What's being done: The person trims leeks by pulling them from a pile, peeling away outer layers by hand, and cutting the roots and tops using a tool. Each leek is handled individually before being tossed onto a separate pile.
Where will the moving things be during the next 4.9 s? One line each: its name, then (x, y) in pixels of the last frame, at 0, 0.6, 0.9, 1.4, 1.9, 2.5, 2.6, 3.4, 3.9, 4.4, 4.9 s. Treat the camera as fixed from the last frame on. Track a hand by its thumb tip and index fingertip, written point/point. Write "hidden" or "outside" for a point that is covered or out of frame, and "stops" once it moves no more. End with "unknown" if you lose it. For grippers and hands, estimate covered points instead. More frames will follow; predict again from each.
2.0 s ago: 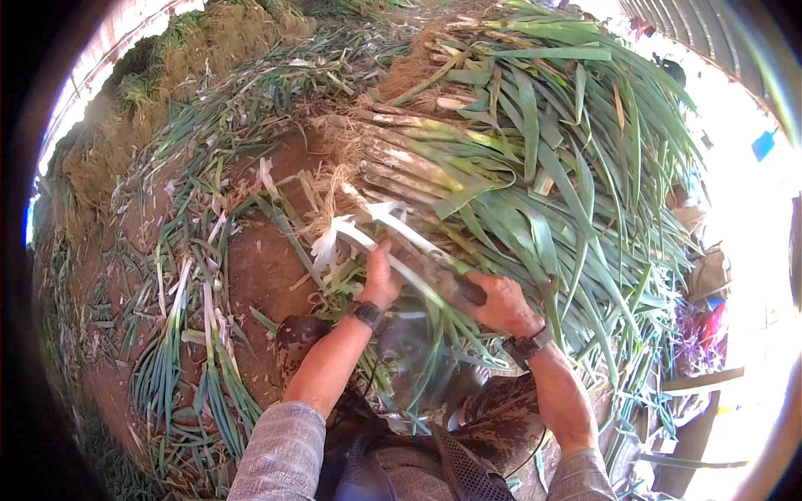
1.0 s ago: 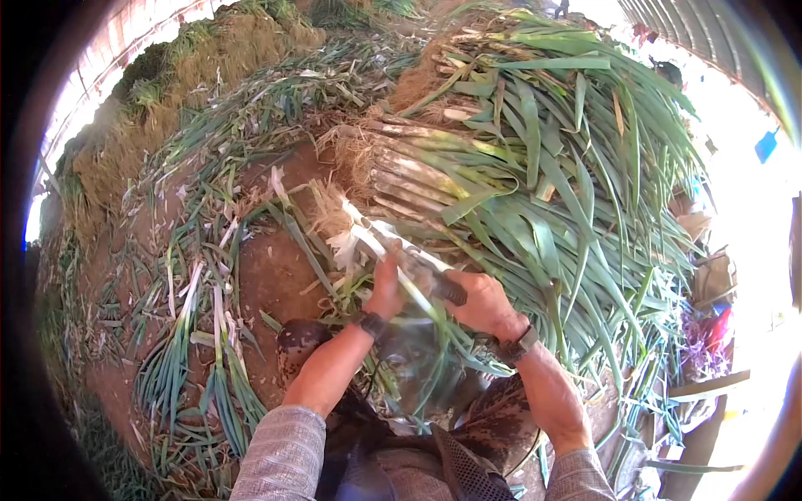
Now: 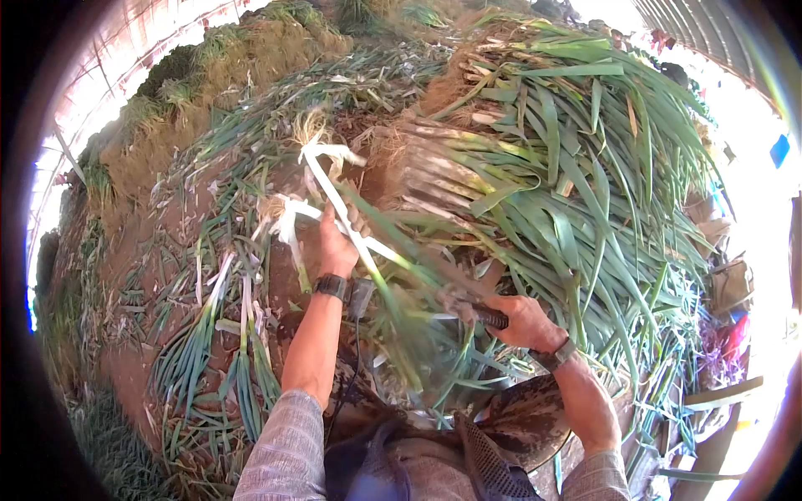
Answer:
long knife with black handle: (449, 298) (420, 264) (425, 246) (434, 266) (446, 270) (461, 279) (456, 276) (480, 283) (513, 272) (469, 300) (473, 297)
pair of leeks: (381, 271) (384, 272) (392, 277) (385, 277) (328, 250) (238, 330) stops
leek with long roots: hidden hidden hidden hidden hidden hidden hidden (471, 243) (447, 240) (412, 272) (424, 265)
left hand: (326, 192)/(346, 201) (331, 194)/(372, 213) (345, 202)/(384, 229) (358, 197)/(376, 211) (283, 151)/(287, 154) (294, 234)/(291, 235) (343, 219)/(341, 223) (468, 222)/(478, 223) (436, 204)/(440, 212) (404, 228)/(386, 230) (434, 246)/(429, 250)
right hand: (490, 325)/(482, 303) (456, 298)/(457, 266) (453, 274)/(456, 242) (474, 300)/(472, 272) (485, 321)/(476, 301) (525, 321)/(528, 306) (524, 320)/(528, 308) (529, 312)/(535, 295) (533, 315)/(537, 290) (510, 329)/(509, 308) (502, 325)/(505, 300)

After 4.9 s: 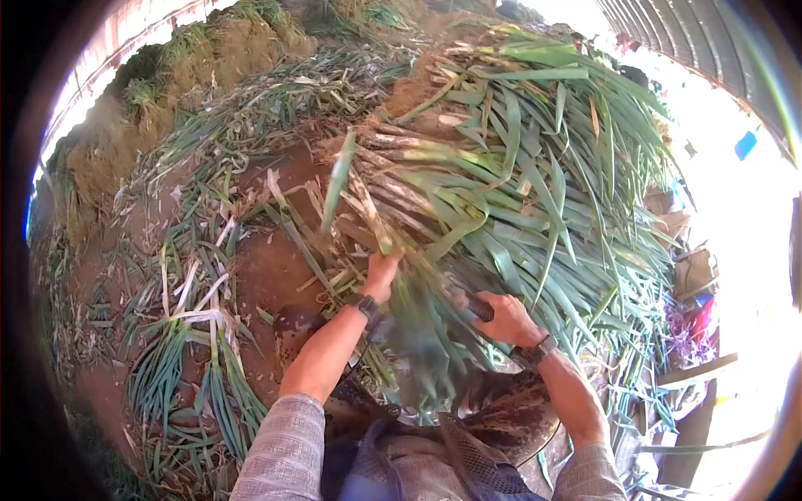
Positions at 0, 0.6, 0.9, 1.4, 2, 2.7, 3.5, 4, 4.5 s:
long knife with black handle: (446, 291) (441, 284) (452, 278) (447, 297) (454, 273) (443, 266) (445, 265) (457, 256) (457, 263)
leek with long roots: (395, 263) (390, 250) (413, 241) (407, 250) (415, 251) (389, 257) (407, 260) (424, 280) (422, 288)
left hand: (405, 244)/(399, 248) (381, 205)/(391, 208) (410, 206)/(417, 204) (410, 208)/(411, 208) (416, 226)/(418, 219) (388, 218)/(371, 211) (394, 187)/(398, 189) (421, 210)/(419, 217) (418, 229)/(415, 235)
right hand: (477, 316)/(478, 292) (477, 314)/(476, 292) (483, 309)/(485, 289) (482, 318)/(481, 297) (485, 307)/(486, 289) (472, 300)/(473, 281) (470, 292)/(473, 271) (474, 285)/(479, 262) (475, 287)/(478, 266)

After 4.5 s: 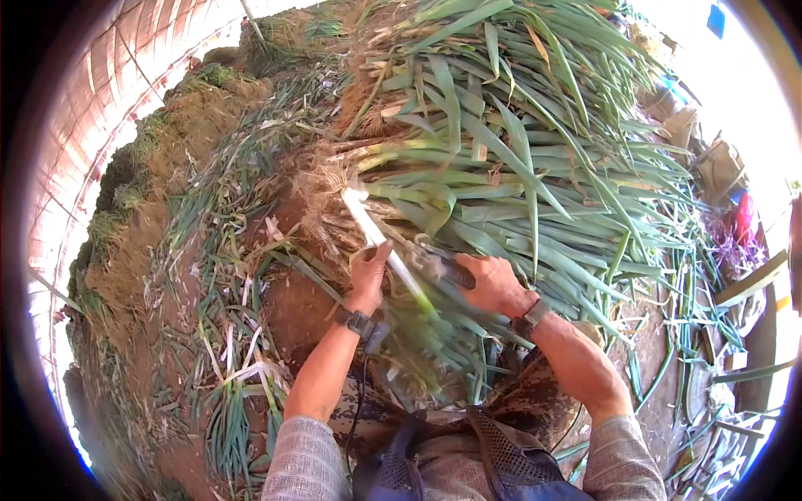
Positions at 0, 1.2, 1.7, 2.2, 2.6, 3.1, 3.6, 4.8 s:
long knife with black handle: (429, 263) (415, 269) (399, 273) (394, 275) (436, 291) (431, 292) (424, 292) (444, 304)
leek with long roots: (416, 292) (406, 302) (383, 311) (383, 309) (297, 303) (270, 392) stops
left hand: (387, 239)/(389, 244) (368, 252)/(378, 255) (312, 246)/(348, 259) (350, 257)/(366, 259) (236, 250)/(241, 257) (242, 285)/(239, 287) (389, 276)/(392, 276) (383, 268)/(392, 268)
right hand: (454, 282)/(454, 257) (443, 286)/(441, 267) (432, 293)/(427, 268) (429, 294)/(425, 271) (485, 305)/(479, 290) (480, 309)/(473, 287) (469, 305)/(459, 285) (489, 318)/(481, 297)

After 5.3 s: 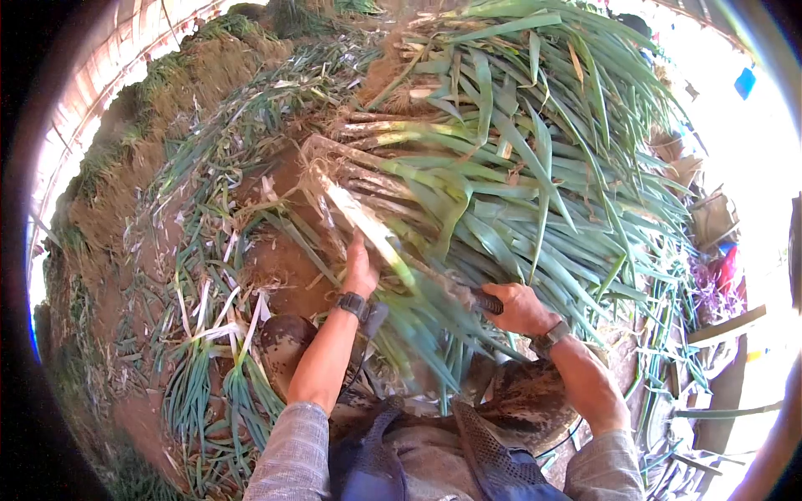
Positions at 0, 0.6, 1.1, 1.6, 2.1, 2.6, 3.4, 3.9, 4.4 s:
long knife with black handle: (445, 286) (442, 284) (441, 285) (434, 288) (427, 280) (427, 291) (427, 283) (432, 268) (427, 242)
thick leek: (401, 269) (396, 271) (395, 264) (374, 251) (375, 243) (381, 238) (380, 239) (382, 248) (423, 264)
left hand: (363, 221)/(376, 220) (388, 228)/(381, 231) (395, 242)/(392, 239) (354, 194)/(352, 194) (341, 191)/(335, 185) (347, 187)/(341, 182) (349, 188)/(343, 180) (367, 193)/(360, 189) (406, 214)/(400, 216)
right hand: (486, 308)/(482, 287) (485, 307)/(479, 286) (484, 307)/(477, 290) (480, 313)/(471, 289) (473, 307)/(465, 283) (475, 318)/(466, 293) (476, 312)/(467, 290) (474, 301)/(469, 276) (459, 270)/(459, 245)

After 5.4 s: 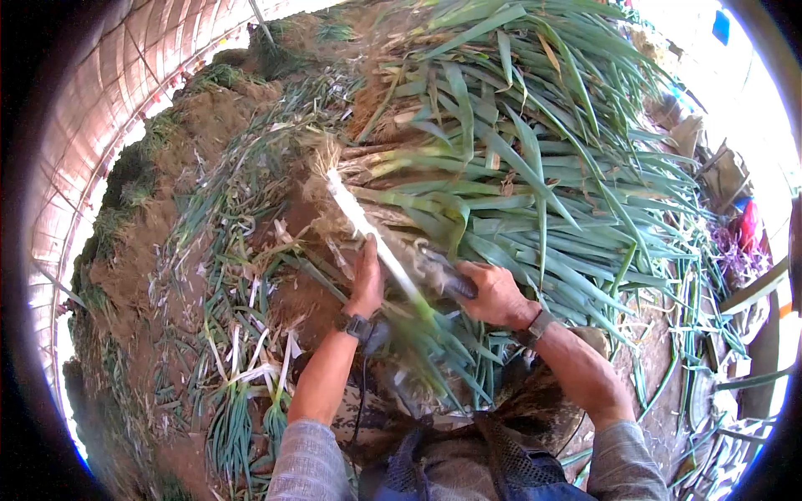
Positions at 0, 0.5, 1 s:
thick leek: (420, 302) (420, 309) (396, 311)
left hand: (368, 232)/(385, 238) (356, 234)/(385, 233) (332, 238)/(366, 248)

